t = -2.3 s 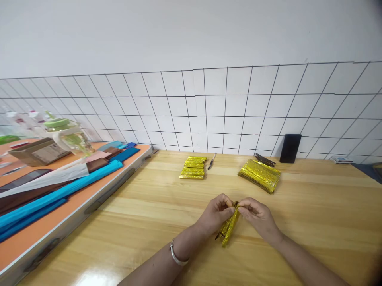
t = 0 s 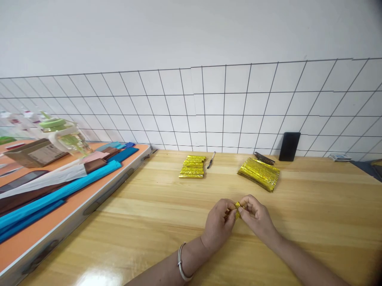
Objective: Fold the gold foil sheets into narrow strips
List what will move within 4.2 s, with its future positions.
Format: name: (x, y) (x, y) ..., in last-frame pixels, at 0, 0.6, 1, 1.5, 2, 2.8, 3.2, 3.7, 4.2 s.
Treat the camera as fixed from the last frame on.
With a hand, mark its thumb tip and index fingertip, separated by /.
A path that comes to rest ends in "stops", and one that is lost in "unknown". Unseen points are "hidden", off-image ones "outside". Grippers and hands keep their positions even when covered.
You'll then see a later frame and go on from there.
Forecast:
gold foil sheet: (237, 211) (237, 208) (237, 212) (234, 208) (232, 208) (231, 210) (232, 210) (236, 206) (228, 223)
left hand: (234, 212)/(235, 214) (234, 213)/(236, 215) (233, 211)/(234, 213) (230, 208)/(231, 210) (233, 211)/(232, 209) (233, 213)/(233, 209) (232, 214)/(234, 210) (235, 211)/(235, 212) (236, 207)/(243, 201)

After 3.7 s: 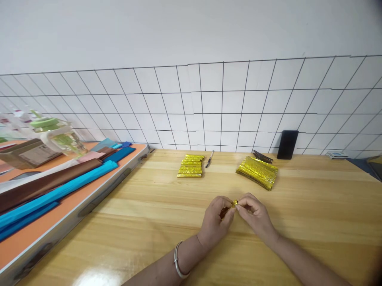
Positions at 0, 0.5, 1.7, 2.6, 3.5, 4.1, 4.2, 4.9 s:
gold foil sheet: (235, 205) (226, 223) (235, 210) (235, 206) (237, 204) (236, 205) (235, 206) (231, 197)
left hand: (234, 211)/(234, 211) (234, 206)/(242, 200) (237, 222)/(227, 192) (236, 216)/(236, 198) (233, 214)/(234, 196) (234, 214)/(235, 198) (234, 213)/(234, 198) (226, 203)/(224, 189)
right hand: (238, 206)/(241, 212) (238, 205)/(239, 210) (239, 209)/(233, 196) (241, 204)/(240, 201) (241, 201)/(239, 197) (242, 202)/(240, 200) (242, 202)/(240, 200) (249, 194)/(246, 191)

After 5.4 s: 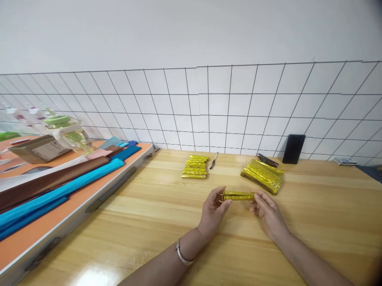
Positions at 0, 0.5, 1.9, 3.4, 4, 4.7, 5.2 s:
left hand: (230, 201)/(225, 189) (225, 195)/(222, 192) (221, 194)/(221, 193) (220, 192)/(219, 192) (221, 194)/(221, 186) (224, 195)/(225, 187) (227, 200)/(227, 188)
right hand: (258, 196)/(254, 193) (254, 199)/(250, 195) (250, 201)/(250, 198) (249, 202)/(247, 196) (248, 202)/(246, 195) (251, 199)/(249, 194) (256, 196)/(252, 191)

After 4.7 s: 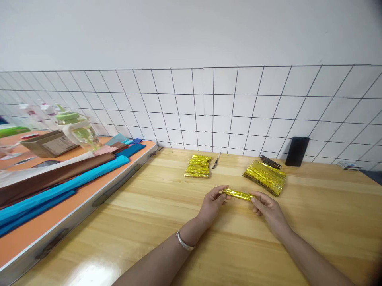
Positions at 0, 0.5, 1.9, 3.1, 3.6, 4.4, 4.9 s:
gold foil sheet: (239, 195) (241, 194) (241, 197) (240, 195) (241, 197) (243, 198) (244, 204)
left hand: (227, 195)/(228, 187) (230, 199)/(229, 188) (229, 196)/(226, 193) (228, 194)/(225, 191) (231, 197)/(229, 194) (232, 199)/(230, 196) (240, 210)/(237, 207)

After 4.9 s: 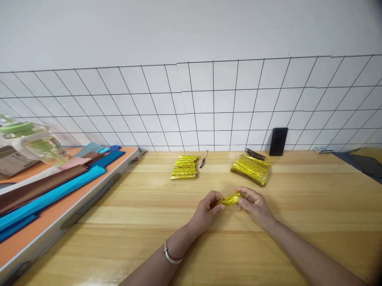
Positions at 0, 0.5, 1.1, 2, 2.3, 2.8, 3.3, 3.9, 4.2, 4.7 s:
gold foil sheet: (229, 199) (229, 200) (227, 202) (227, 201) (227, 200) (229, 201) (226, 212) (228, 204) (229, 203) (227, 206)
left hand: (225, 206)/(223, 203) (226, 209)/(224, 202) (226, 209)/(226, 203) (225, 208)/(226, 202) (223, 207)/(225, 202) (226, 209)/(224, 205) (228, 208)/(232, 203) stops
right hand: (239, 200)/(235, 190) (239, 200)/(236, 191) (240, 199)/(236, 193) (239, 198)/(236, 192) (241, 197)/(241, 194) (241, 198)/(240, 197) (235, 204)/(235, 205) (235, 203)/(237, 203) (235, 203)/(237, 204) (235, 204)/(237, 206)

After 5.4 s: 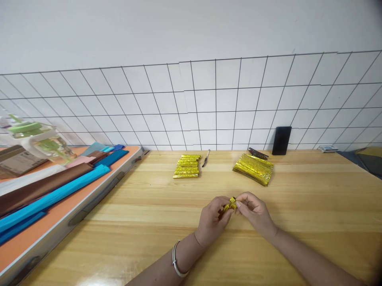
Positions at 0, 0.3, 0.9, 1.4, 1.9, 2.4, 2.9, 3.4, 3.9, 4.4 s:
left hand: (230, 211)/(231, 206) (230, 211)/(231, 210) (231, 213)/(231, 208) (231, 212)/(231, 207) (229, 211)/(230, 206) (230, 213)/(231, 205) (228, 211)/(232, 202) (226, 209)/(231, 202) (225, 206)/(230, 202) (225, 203)/(227, 196)

